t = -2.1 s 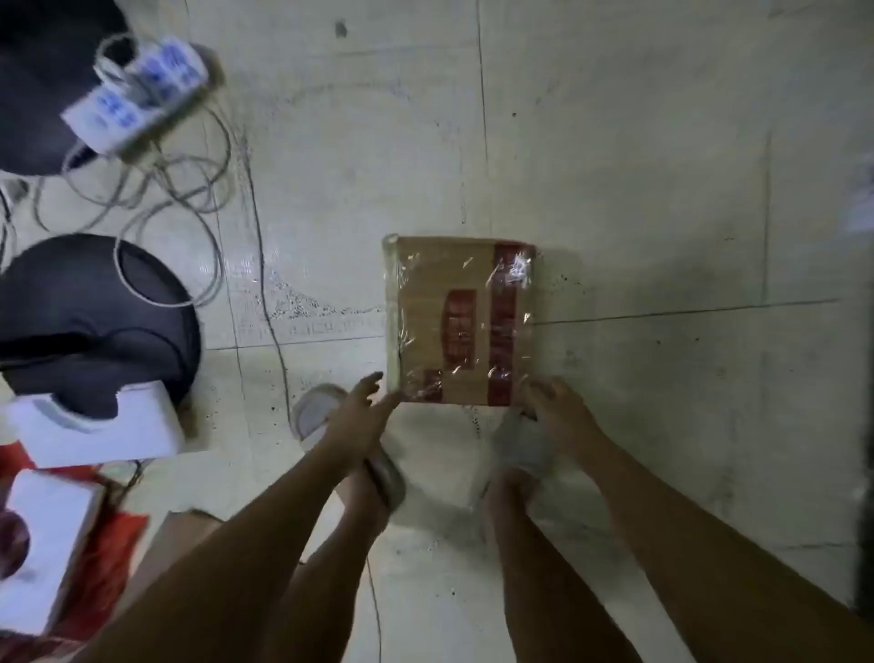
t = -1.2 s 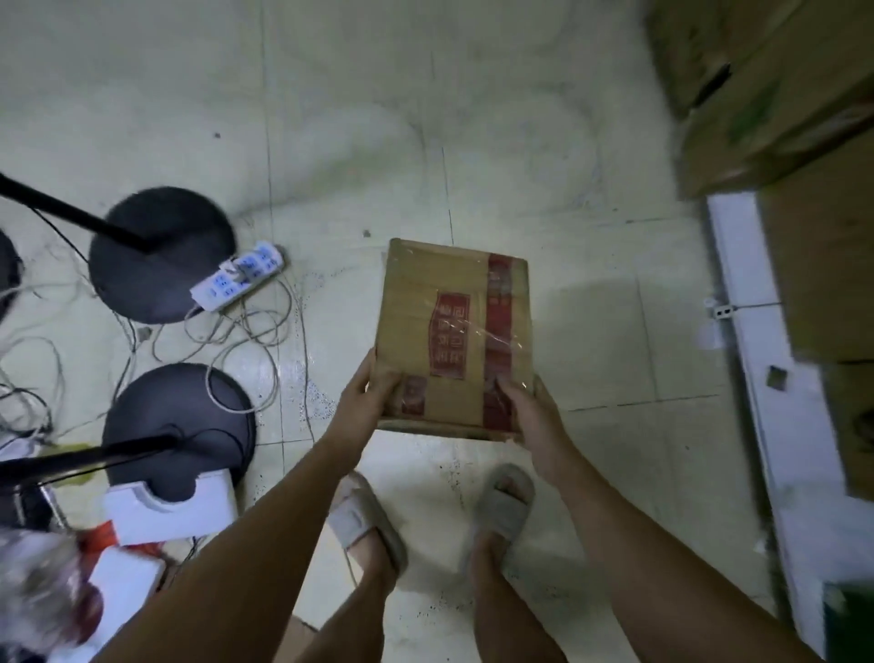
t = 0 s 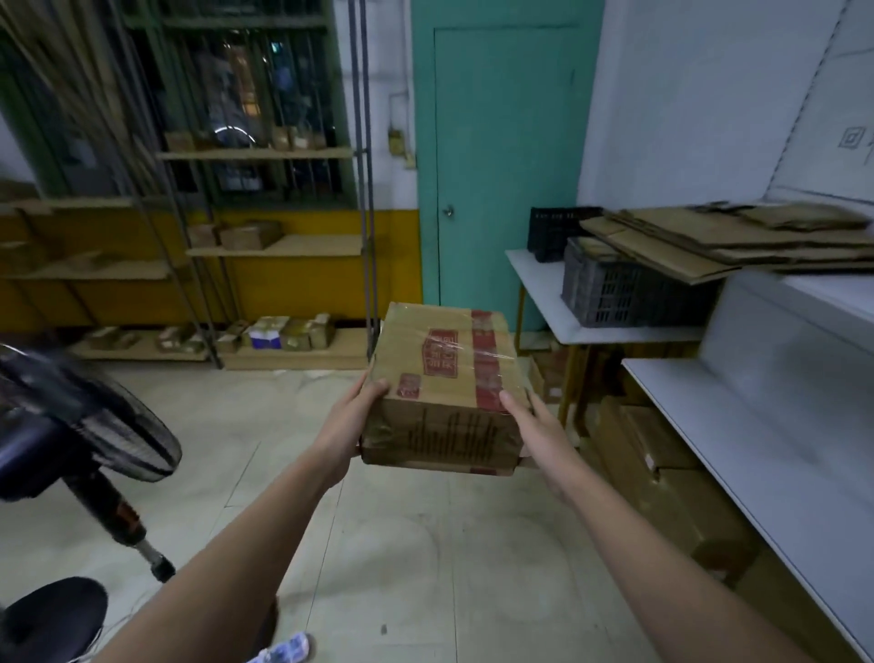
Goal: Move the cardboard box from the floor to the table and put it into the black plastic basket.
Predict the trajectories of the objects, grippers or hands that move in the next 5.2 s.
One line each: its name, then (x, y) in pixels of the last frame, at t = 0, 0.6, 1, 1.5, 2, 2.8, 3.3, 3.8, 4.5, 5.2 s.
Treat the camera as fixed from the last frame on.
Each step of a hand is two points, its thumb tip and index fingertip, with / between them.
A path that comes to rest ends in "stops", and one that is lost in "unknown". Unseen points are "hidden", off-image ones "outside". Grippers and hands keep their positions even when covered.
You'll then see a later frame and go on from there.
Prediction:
cardboard box with red stripe: (442, 388) (435, 288) (466, 258) (469, 239) (461, 224) (476, 215) (488, 226) (518, 237) (537, 234) (548, 205)
left hand: (384, 378)/(390, 367) (392, 275)/(391, 269) (435, 244)/(433, 243) (446, 227)/(441, 225) (440, 212)/(437, 211) (461, 207)/(458, 206) (473, 218)/(475, 220) (508, 230)/(513, 236) (526, 233)/(534, 235) (542, 205)/(551, 199)
right hand: (503, 388)/(507, 383) (473, 283)/(477, 286) (496, 238)/(503, 254) (496, 230)/(498, 237) (481, 217)/(485, 223) (493, 212)/(496, 218) (497, 224)/(497, 232) (524, 238)/(527, 250) (542, 242)/(543, 250) (551, 214)/(554, 218)

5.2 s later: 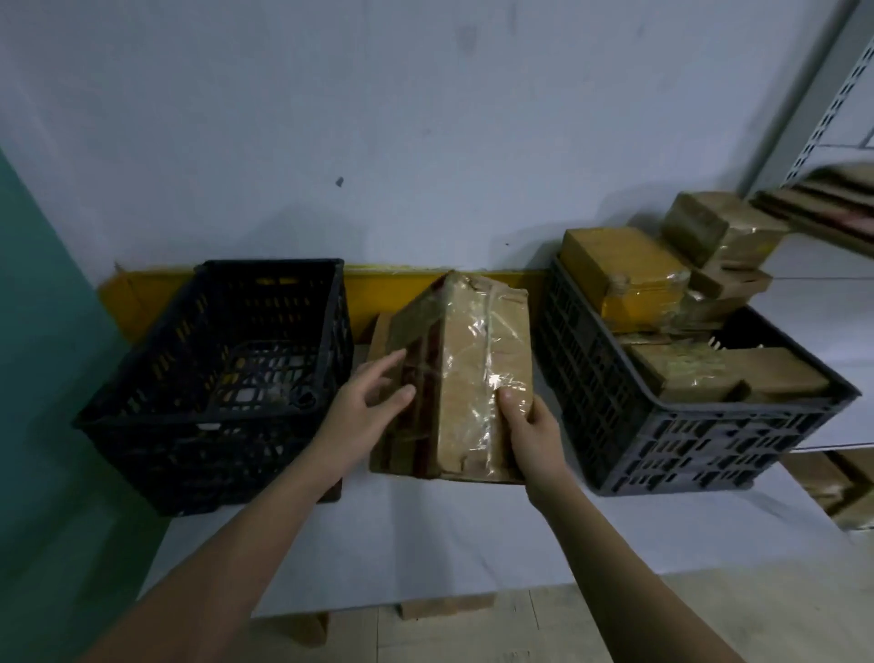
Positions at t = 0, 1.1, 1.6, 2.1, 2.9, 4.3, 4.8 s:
cardboard box with red stripe: (457, 376) (439, 300) (477, 278) (433, 252) (260, 239) (261, 346) (241, 348)
left hand: (411, 390)/(406, 349) (386, 288)/(366, 277) (443, 322)/(408, 269) (400, 296)/(375, 254) (148, 326)/(122, 311) (156, 353)/(151, 342) (180, 291)/(170, 286)
right hand: (503, 390)/(502, 390) (494, 290)/(528, 264) (538, 293)/(554, 287) (486, 276)/(530, 247) (298, 239)/(321, 215) (232, 375)/(261, 341) (243, 300)/(254, 299)

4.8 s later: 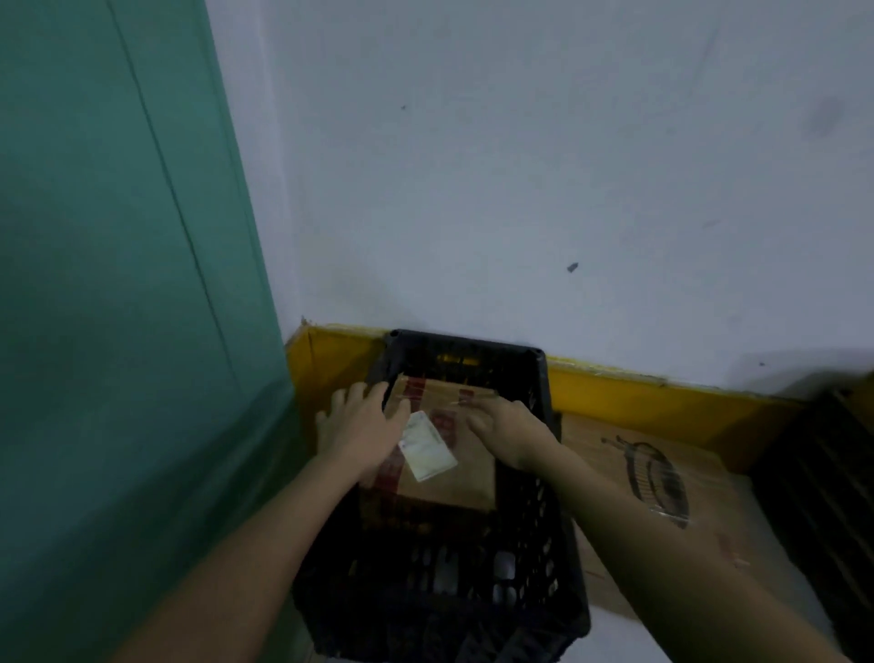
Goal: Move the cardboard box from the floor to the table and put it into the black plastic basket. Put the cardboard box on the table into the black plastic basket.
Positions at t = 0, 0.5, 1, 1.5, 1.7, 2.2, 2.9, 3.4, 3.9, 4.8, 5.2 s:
cardboard box with red stripe: (432, 451) (453, 455) stops
flat cardboard box with grill drawing: (658, 503) (658, 503) (658, 503) (653, 539) (665, 558) (707, 502) (789, 521) (777, 556) (768, 497) (852, 368) (748, 340)
left hand: (405, 396)/(384, 377) (588, 357)/(557, 349) (669, 498)/(629, 457) (619, 556)/(556, 530) (629, 597)/(569, 560) (651, 549)/(593, 517) (804, 488)/(753, 476) (793, 504)/(691, 496) (749, 482)/(656, 444) (788, 399)/(691, 320) (661, 380)/(591, 300)
right hand: (466, 411)/(466, 403) (669, 374)/(667, 376) (800, 527)/(797, 534) (767, 599)/(759, 610) (779, 619)/(788, 626) (856, 569)/(840, 566) (806, 551)/(849, 502) (764, 604)/(763, 514) (823, 507)/(821, 474) outside (852, 411)/(798, 405)

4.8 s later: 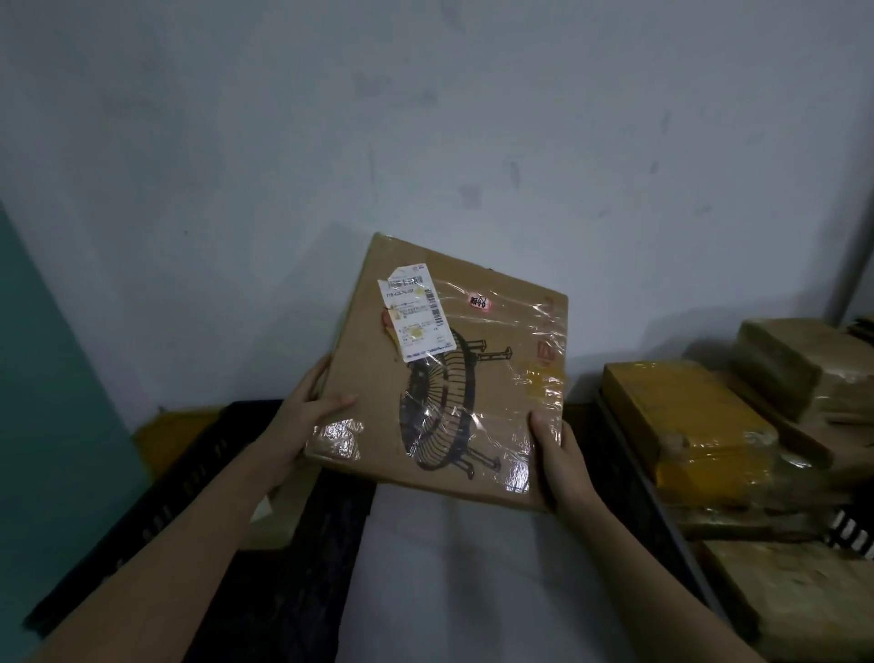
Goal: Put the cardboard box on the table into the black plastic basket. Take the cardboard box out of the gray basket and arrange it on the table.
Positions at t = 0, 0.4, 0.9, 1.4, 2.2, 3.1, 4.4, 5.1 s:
flat cardboard box with grill drawing: (444, 372) (353, 365) (171, 395) (140, 484) (186, 505) (200, 496) stops
left hand: (365, 402)/(341, 356) (255, 404)/(239, 355) (40, 420)/(52, 388) (35, 474)/(58, 463) (125, 495)/(122, 455) (267, 432)/(275, 416) (753, 446)/(701, 389) (736, 467)/(715, 388)
right hand: (530, 414)/(534, 413) (479, 404)/(468, 407) (327, 478)/(345, 475) (314, 502)/(315, 519) (288, 502)/(306, 514) (321, 431)/(356, 412) (826, 380)/(850, 354) (795, 367)/(840, 343)

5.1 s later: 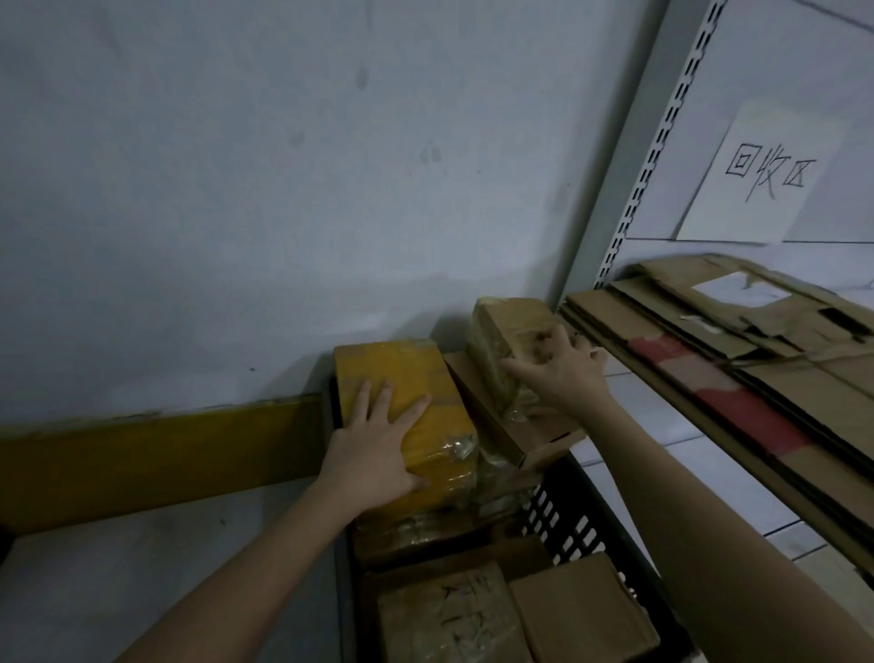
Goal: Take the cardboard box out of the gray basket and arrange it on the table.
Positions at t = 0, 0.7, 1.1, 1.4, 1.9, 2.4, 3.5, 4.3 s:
yellow taped box: (404, 424) (332, 401) (60, 543) outside outside outside outside outside
small taped brown box: (519, 351) (511, 339) (340, 439) (183, 529) (133, 640) (126, 621) (142, 542) (150, 553)
left hand: (437, 481)/(428, 386) (380, 474)/(363, 341) outside/(81, 488) outside outside outside/(2, 628) outside/(31, 568) (103, 472)/(109, 418)
right hand: (502, 361)/(547, 328) (510, 366)/(546, 319) (322, 492)/(378, 395) (133, 586)/(222, 474) outside/(163, 594) outside/(125, 621) (113, 613)/(141, 541) (151, 471)/(194, 426)

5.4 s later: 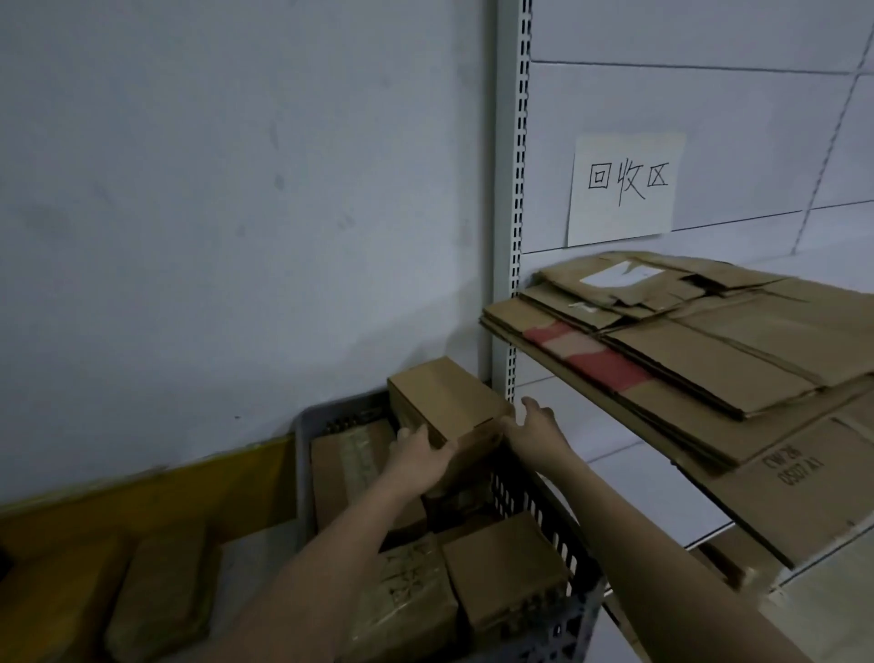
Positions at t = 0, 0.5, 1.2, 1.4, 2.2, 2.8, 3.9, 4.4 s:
thin plain brown mailer box: (451, 401) (421, 386) (337, 415) (341, 423) (261, 417) (74, 509) (25, 615) (29, 615)
plain brown box with taped edges: (457, 458) (457, 458) (442, 425) (438, 424) (383, 373) (234, 427) (250, 548) (263, 570)
left hand: (459, 433)/(440, 426) (399, 405)/(390, 409) (298, 447)/(286, 437) (302, 453)/(290, 442) (213, 466)/(197, 453) outside (29, 657)/(34, 616) (75, 654)/(68, 597)
right hand: (502, 413)/(524, 397) (462, 396)/(477, 397) (430, 417)/(489, 406) (430, 420)/(481, 404) (393, 377)/(427, 374) (215, 429)/(262, 422) (210, 548)/(252, 541) (245, 570)/(279, 552)

